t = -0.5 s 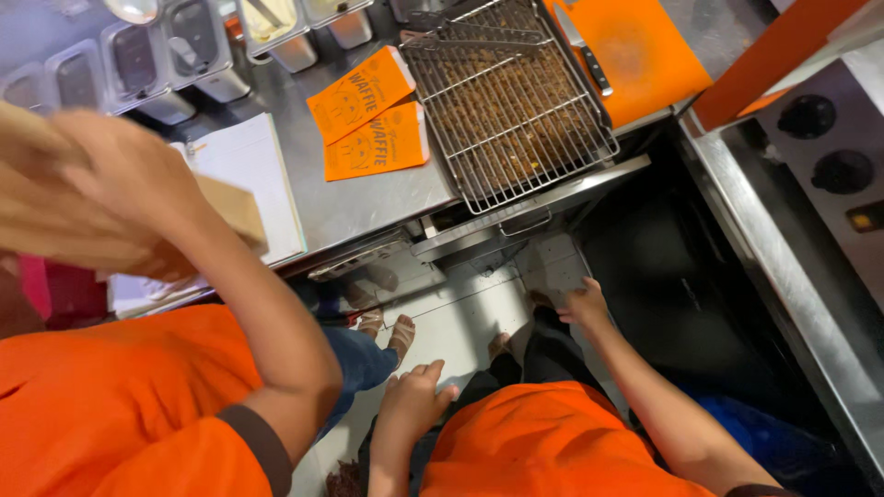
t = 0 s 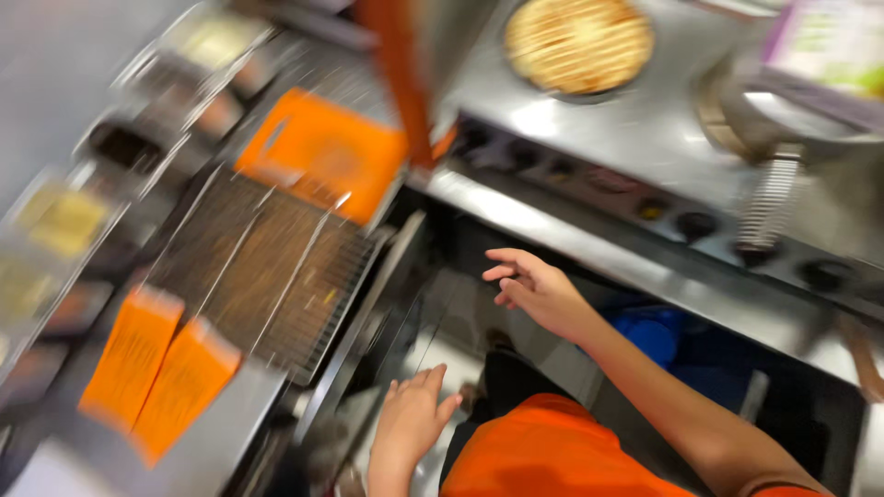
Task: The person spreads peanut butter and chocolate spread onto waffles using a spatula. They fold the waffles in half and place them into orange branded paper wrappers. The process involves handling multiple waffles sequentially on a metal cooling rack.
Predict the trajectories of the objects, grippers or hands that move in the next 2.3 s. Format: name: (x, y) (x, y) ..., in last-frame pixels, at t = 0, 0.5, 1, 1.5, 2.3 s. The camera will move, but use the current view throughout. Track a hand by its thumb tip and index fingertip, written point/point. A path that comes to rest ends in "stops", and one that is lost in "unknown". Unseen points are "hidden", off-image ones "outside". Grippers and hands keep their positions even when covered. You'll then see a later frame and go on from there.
clear disposable plastic glove: hidden hidden (848, 29) (733, 142) (551, 321)
left hand: (456, 400)/(440, 368) (665, 283)/(677, 252) (852, 72)/(861, 6) outside (512, 288)/(517, 270)
right hand: (503, 283)/(487, 252) (803, 55)/(829, 33) outside unknown

